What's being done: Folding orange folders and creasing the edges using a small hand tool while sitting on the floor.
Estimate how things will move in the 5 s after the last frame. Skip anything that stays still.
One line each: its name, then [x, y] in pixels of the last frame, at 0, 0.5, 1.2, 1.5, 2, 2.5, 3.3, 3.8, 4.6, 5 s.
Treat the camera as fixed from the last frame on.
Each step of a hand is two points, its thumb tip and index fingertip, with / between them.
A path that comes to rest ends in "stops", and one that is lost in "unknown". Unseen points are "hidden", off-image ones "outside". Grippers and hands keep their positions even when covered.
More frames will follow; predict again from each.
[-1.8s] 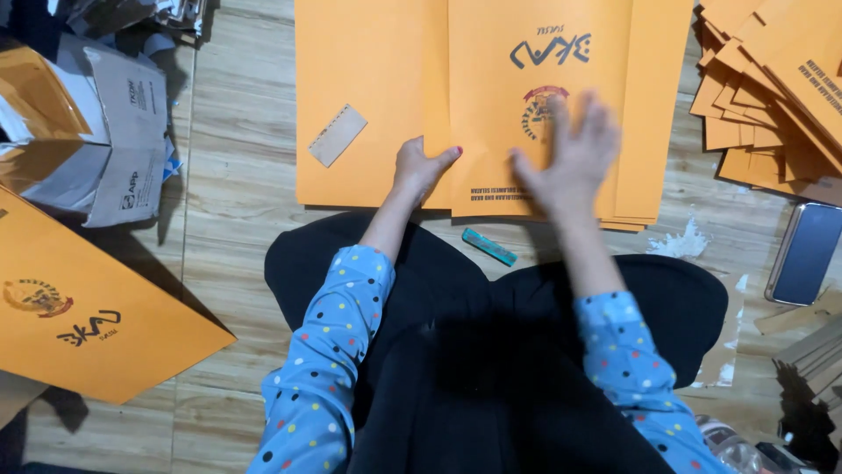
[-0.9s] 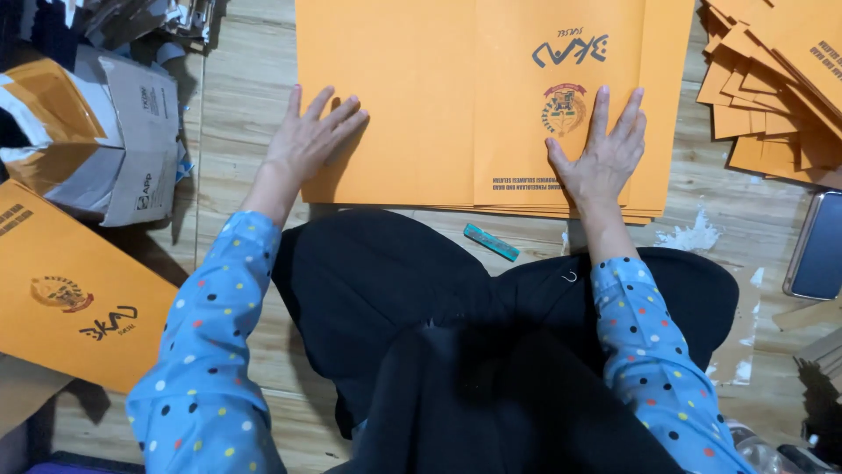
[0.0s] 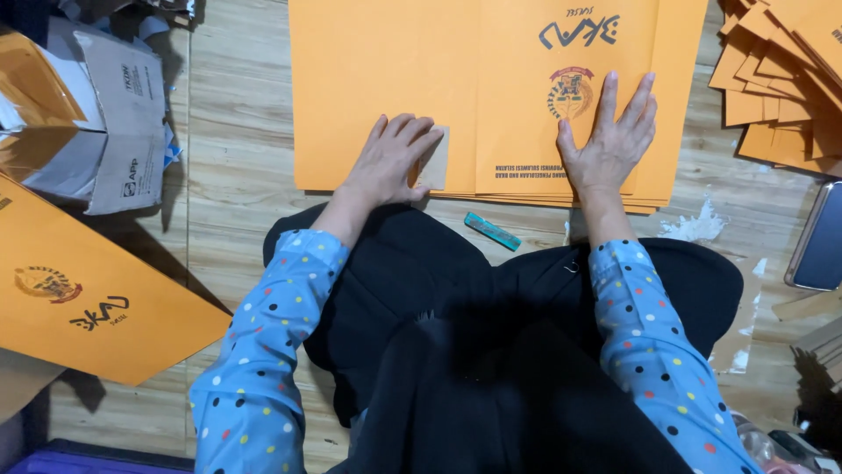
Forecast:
orange printed folder: [542, 63] [541, 66] [519, 65] stops
left hand: [423, 192]/[440, 132] [427, 193]/[437, 134] [427, 192]/[435, 136] [427, 196]/[434, 137] [419, 158]/[436, 138] [423, 182]/[438, 135] [421, 187]/[438, 135] stops
right hand: [563, 116]/[615, 73] [565, 113]/[615, 72] [534, 107]/[588, 62] [533, 112]/[588, 67] [528, 114]/[591, 68] [531, 109]/[604, 63] [527, 107]/[601, 59] [527, 107]/[601, 59] [530, 105]/[612, 57] [531, 104]/[613, 57]

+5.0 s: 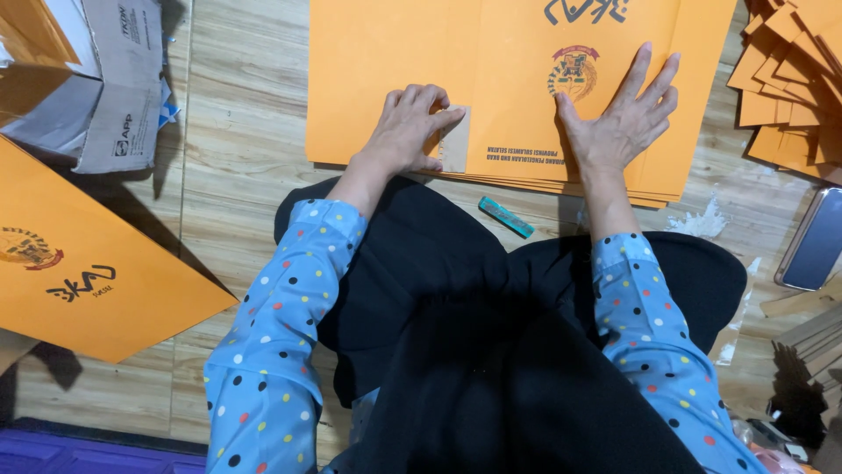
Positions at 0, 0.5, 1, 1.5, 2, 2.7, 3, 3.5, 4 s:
small cardboard template: [454, 140] [454, 140] [454, 139] [454, 140] [454, 140] [457, 134] [456, 126] stops
left hand: [439, 170]/[461, 114] [439, 170]/[461, 115] [439, 170]/[461, 114] [439, 170]/[461, 113] [439, 170]/[460, 114] [444, 139]/[449, 137] [444, 149]/[450, 143] [450, 149]/[460, 149] [448, 148]/[458, 147]

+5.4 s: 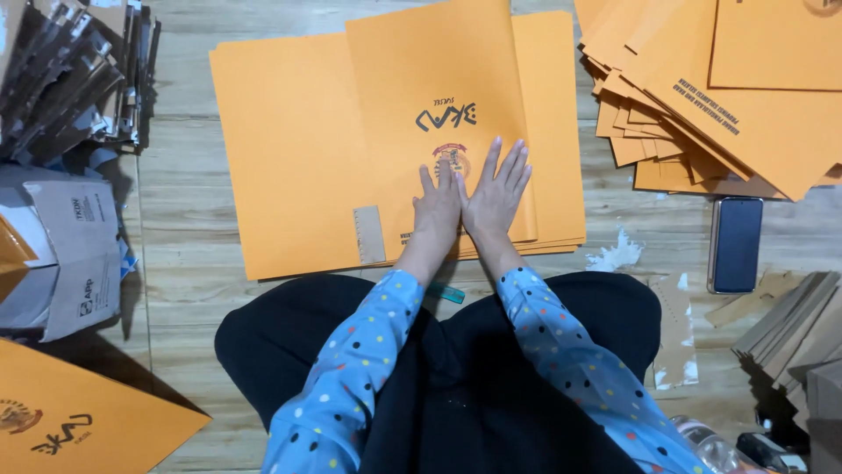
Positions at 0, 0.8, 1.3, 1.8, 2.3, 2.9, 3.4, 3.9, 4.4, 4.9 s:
orange printed folder: [445, 129] [442, 134] [442, 136] [440, 132] [432, 138] [438, 135] [447, 142] [447, 145] [437, 144] [375, 137]
left hand: [438, 217]/[453, 174] [434, 213]/[468, 169] [435, 213]/[467, 168] [427, 209]/[467, 162] [426, 209]/[465, 163] [435, 208]/[468, 165] [437, 214]/[467, 169] [477, 214]/[482, 200] [541, 241]/[543, 207] [415, 250]/[422, 219]
right hand: [457, 171]/[498, 139] [530, 225]/[586, 199] [524, 144]/[583, 130] [521, 81]/[583, 78] [510, 19]/[579, 21] [521, 108]/[582, 101] [541, 227]/[594, 211] [552, 255]/[594, 226] [567, 239]/[601, 220] [514, 268]/[507, 256]

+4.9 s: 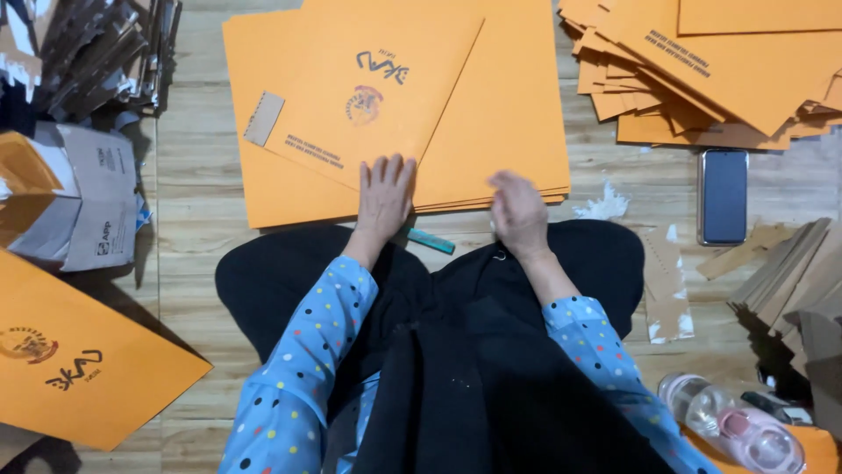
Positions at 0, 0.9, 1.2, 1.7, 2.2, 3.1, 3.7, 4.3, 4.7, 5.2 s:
orange printed folder: [368, 79] [369, 86] [373, 86] [369, 90] [363, 88] [389, 84] [401, 81] [412, 80] [368, 85] [366, 79]
small cardboard template: [263, 118] [263, 118] [263, 118] [263, 118] [263, 118] [299, 127] [316, 143] [325, 161] [247, 168] [247, 168]
small teal creasing tool: [430, 241] [420, 233] [428, 233] [433, 234] [430, 226] [423, 227] [432, 232] [432, 232] [432, 232] [425, 224]
left hand: [408, 193]/[413, 160] [397, 186]/[396, 161] [404, 187]/[404, 184] [399, 197]/[400, 196] [392, 204]/[396, 197] [329, 160]/[320, 131] [326, 166]/[309, 144] [353, 189]/[333, 148] [385, 173]/[375, 132] [418, 172]/[421, 140]
right hand: [498, 194]/[490, 182] [429, 244]/[423, 227] [437, 246]/[435, 229] [443, 249]/[444, 232] [434, 241]/[441, 227] [428, 223]/[431, 220] [469, 165]/[478, 166] [491, 153]/[505, 143] [413, 187]/[426, 203] [433, 236]/[432, 218]

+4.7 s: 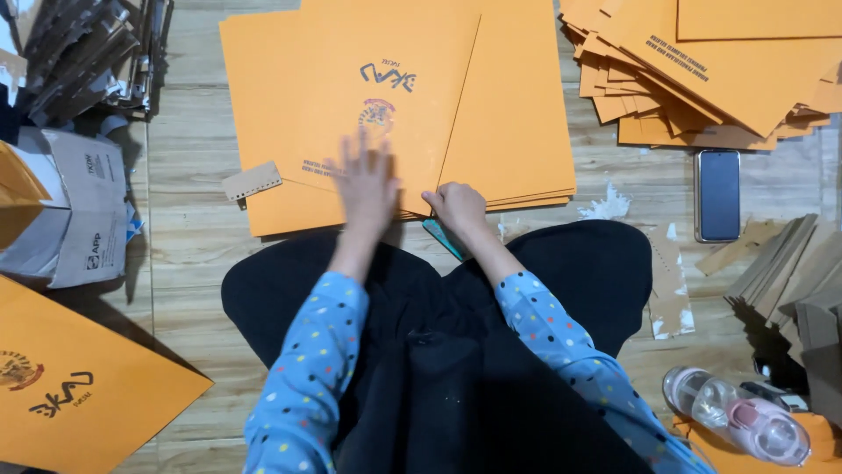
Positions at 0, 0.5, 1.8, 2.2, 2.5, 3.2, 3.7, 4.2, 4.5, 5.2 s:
orange printed folder: [380, 92] [378, 89] [381, 92] [380, 93] [376, 87] [371, 85] [439, 73] [720, 12] stops
small teal creasing tool: [443, 238] [436, 231] [476, 4] [425, 186] [419, 239] [434, 258] stops
orange printed folder: [500, 105] [500, 105] [500, 105] [500, 105] [500, 105] [500, 105] [500, 105] [500, 105] [402, 106] [402, 102]
left hand: [396, 181]/[387, 140] [430, 180]/[432, 147] [397, 182]/[407, 115] [395, 184]/[407, 122] [397, 182]/[380, 142] [394, 213]/[394, 188] [397, 215]/[378, 185] [392, 204]/[395, 197] [398, 209]/[395, 203] [390, 204]/[394, 208]
right hand: [425, 195]/[437, 211] [445, 243]/[444, 225] [494, 24]/[486, 1] [442, 191]/[430, 181] [432, 241]/[426, 235] [403, 187]/[405, 196] [501, 190]/[513, 175] [736, 80]/[723, 66] [593, 163]/[589, 158] [602, 165]/[595, 160]

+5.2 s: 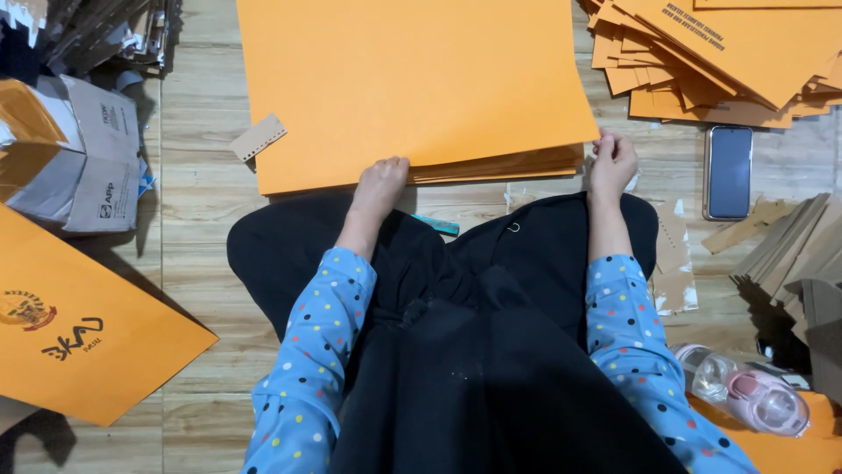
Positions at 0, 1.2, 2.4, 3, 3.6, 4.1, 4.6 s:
small cardboard template: [258, 137] [258, 137] [258, 137] [258, 137] [279, 129] [274, 137] hidden
orange printed folder: [410, 68] [415, 67] [410, 61] [408, 62] [405, 69] [479, 57] [508, 24]
left hand: [395, 171]/[398, 175] [445, 135]/[443, 137] [442, 134]/[443, 135] [454, 144]/[450, 141] [291, 142]/[268, 116] [287, 143]/[254, 122] [313, 71]/[298, 54]
right hand: [609, 137]/[602, 132] [452, 170]/[466, 148] [487, 128]/[500, 98] [426, 128]/[482, 78] [545, 129]/[545, 100] [632, 117]/[643, 103] [670, 108]/[698, 76]

